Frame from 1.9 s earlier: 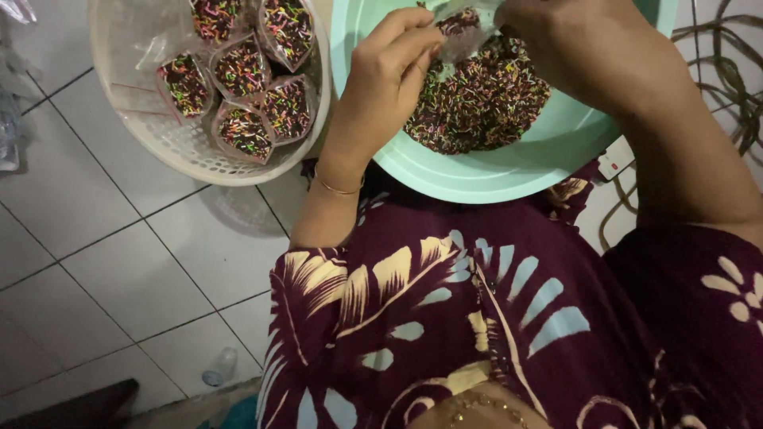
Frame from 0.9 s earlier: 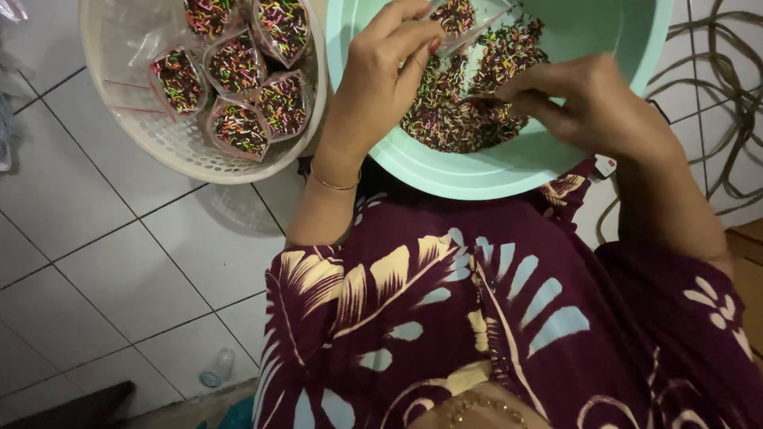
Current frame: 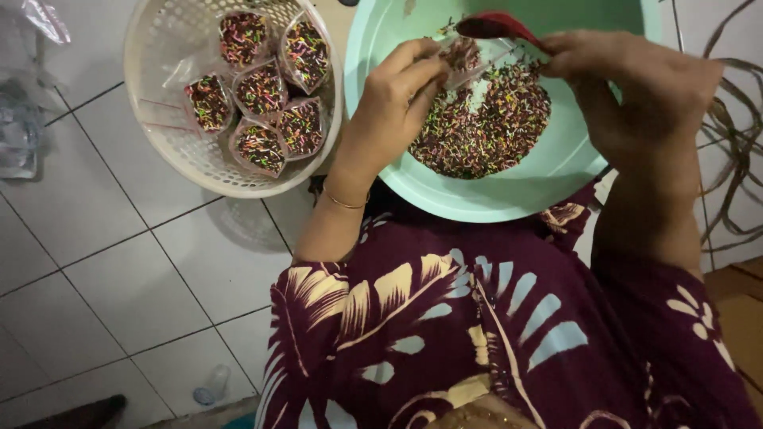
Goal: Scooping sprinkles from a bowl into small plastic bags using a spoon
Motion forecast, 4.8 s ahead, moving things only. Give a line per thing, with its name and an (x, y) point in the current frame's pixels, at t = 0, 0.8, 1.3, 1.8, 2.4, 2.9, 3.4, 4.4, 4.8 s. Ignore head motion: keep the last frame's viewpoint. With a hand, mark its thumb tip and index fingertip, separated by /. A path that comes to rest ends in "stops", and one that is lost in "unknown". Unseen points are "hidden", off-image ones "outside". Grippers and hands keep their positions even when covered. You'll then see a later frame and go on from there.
red plastic spoon: (525, 32) (516, 100) (483, 146) (484, 104) (551, 103) (550, 92) (503, 92) (523, 40) (519, 85)
right hand: (556, 56)/(559, 76) (529, 118)/(523, 111) (505, 166)/(491, 155) (505, 126)/(489, 113) (609, 95)/(600, 86) (578, 110)/(574, 127) (522, 116)/(510, 107) (559, 75)/(558, 76) (546, 115)/(536, 92)

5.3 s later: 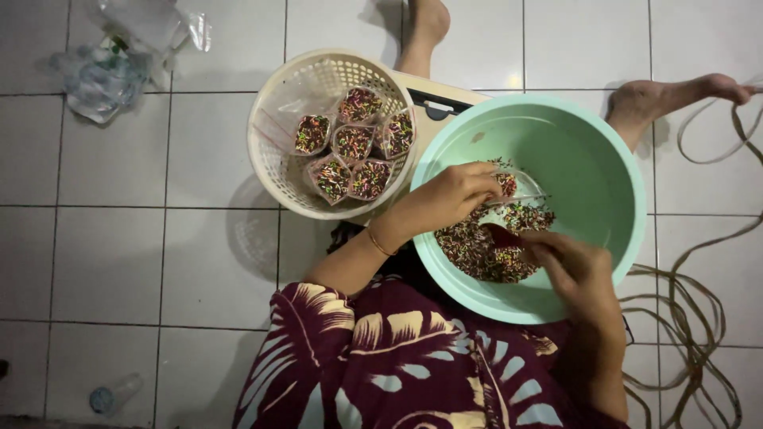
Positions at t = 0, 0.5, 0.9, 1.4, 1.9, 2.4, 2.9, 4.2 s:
red plastic spoon: (515, 241) (570, 221) (560, 194) (527, 223) (516, 242) (566, 230) (543, 185) (503, 240)
left hand: (485, 200)/(501, 197) (488, 201)/(506, 198) (489, 202)/(508, 195) (495, 200)/(507, 193) (496, 199)/(507, 198) (491, 199)/(507, 197) (488, 203)/(508, 193) (488, 193)/(477, 205)
right hand: (531, 253)/(521, 235) (616, 238)/(604, 222) (583, 225)/(582, 220) (542, 244)/(535, 225) (538, 251)/(524, 236) (606, 241)/(598, 228) (562, 221)/(559, 211) (521, 268)/(507, 238)

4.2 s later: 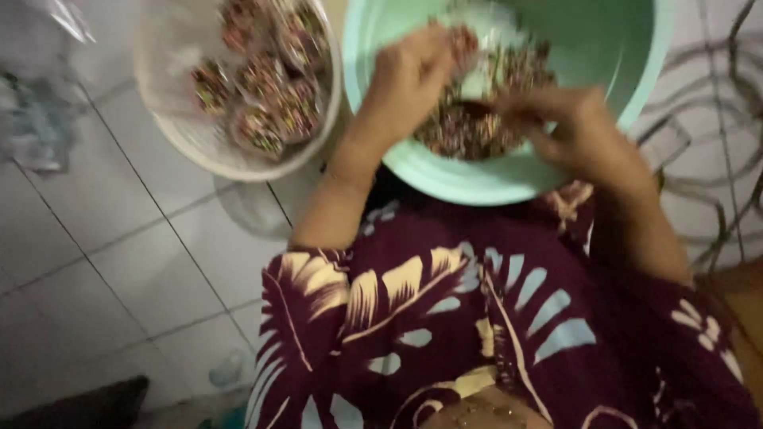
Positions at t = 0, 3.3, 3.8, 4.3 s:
red plastic spoon: (491, 108) hidden (503, 123) (512, 93)
small clear plastic bag of sprinkles: (470, 45) hidden hidden (466, 76)
right hand: (524, 133)/(494, 105) (594, 104)/(579, 104) (525, 139)/(516, 132) (539, 93)/(525, 87)

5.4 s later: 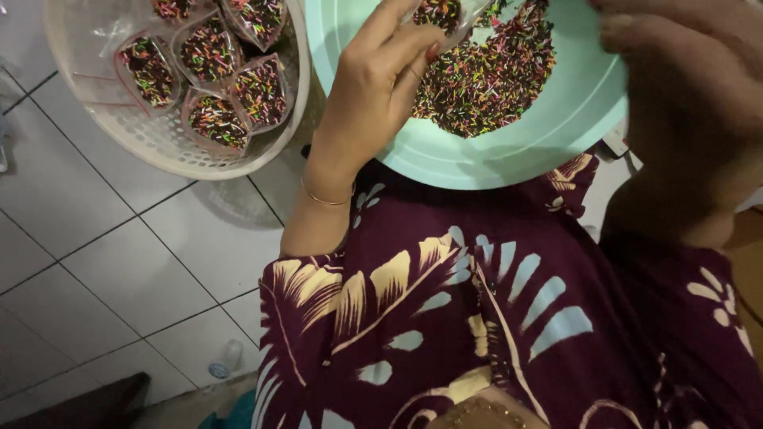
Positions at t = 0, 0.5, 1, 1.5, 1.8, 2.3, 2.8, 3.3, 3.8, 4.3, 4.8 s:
red plastic spoon: hidden hidden (533, 13) (551, 41) (596, 14) outside outside (535, 2) (514, 55) (579, 32) (574, 8)
left hand: (419, 46)/(439, 48) (421, 36)/(434, 30) (427, 36)/(436, 43) (427, 37)/(441, 36) (426, 41)/(441, 33) (429, 43)/(444, 36) (424, 40)/(435, 24) (425, 33)/(435, 16) (423, 28)/(439, 19) (422, 26)/(440, 16) (419, 35)/(440, 15)

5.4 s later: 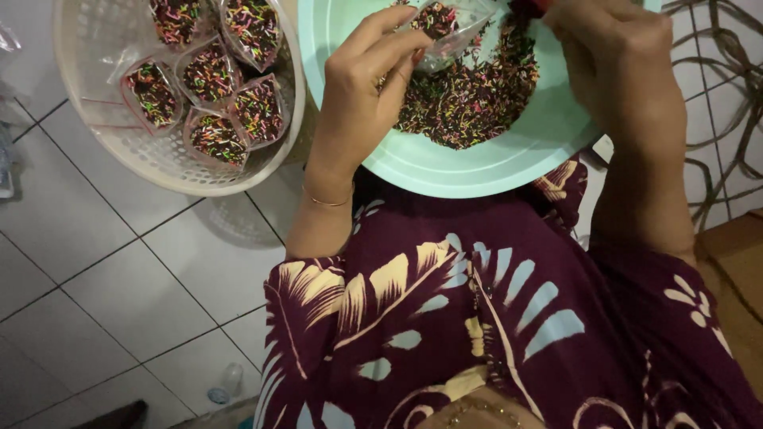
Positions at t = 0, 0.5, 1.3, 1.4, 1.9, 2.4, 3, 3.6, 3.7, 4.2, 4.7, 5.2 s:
red plastic spoon: (539, 5) (507, 17) (545, 65) (569, 45) (565, 14) (484, 85) (553, 63) (561, 19) (540, 36) (473, 98) (557, 62) outside
right hand: (575, 27)/(551, 30) (524, 34)/(520, 33) (600, 34)/(583, 34) (642, 21)/(620, 9) (604, 17)/(596, 16) (495, 93)/(483, 76) (614, 41)/(597, 42) (606, 26)/(588, 24) (568, 45)/(556, 31) (491, 104)/(477, 84) (632, 38)/(618, 24) (607, 9)/(601, 14)

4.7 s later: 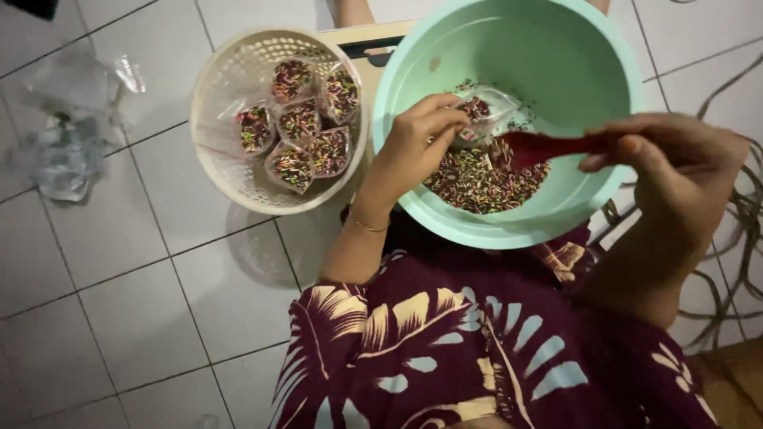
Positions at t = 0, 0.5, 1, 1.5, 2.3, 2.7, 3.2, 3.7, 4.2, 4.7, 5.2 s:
red plastic spoon: (563, 145) (561, 98) (547, 137) (492, 150) (531, 157) (570, 109) (547, 142) (503, 171) (558, 134) (560, 142) (496, 178)
left hand: (454, 131)/(469, 120) (456, 132)/(468, 120) (456, 126)/(466, 117) (457, 124)/(467, 115) (460, 124)/(470, 117) (455, 135)/(468, 122) (455, 137)/(467, 123) (457, 135)/(463, 132) (452, 136)/(462, 130) (461, 139)/(466, 134) (462, 135)/(465, 139)
right hand: (614, 134)/(605, 126) (597, 116)/(592, 117) (566, 145)/(557, 131) (506, 169)/(496, 154) (580, 152)/(566, 137) (624, 106)/(613, 93) (576, 147)/(564, 144) (517, 175)/(509, 162) (617, 130)/(612, 121) (585, 146)/(573, 147) (507, 184)/(501, 170)

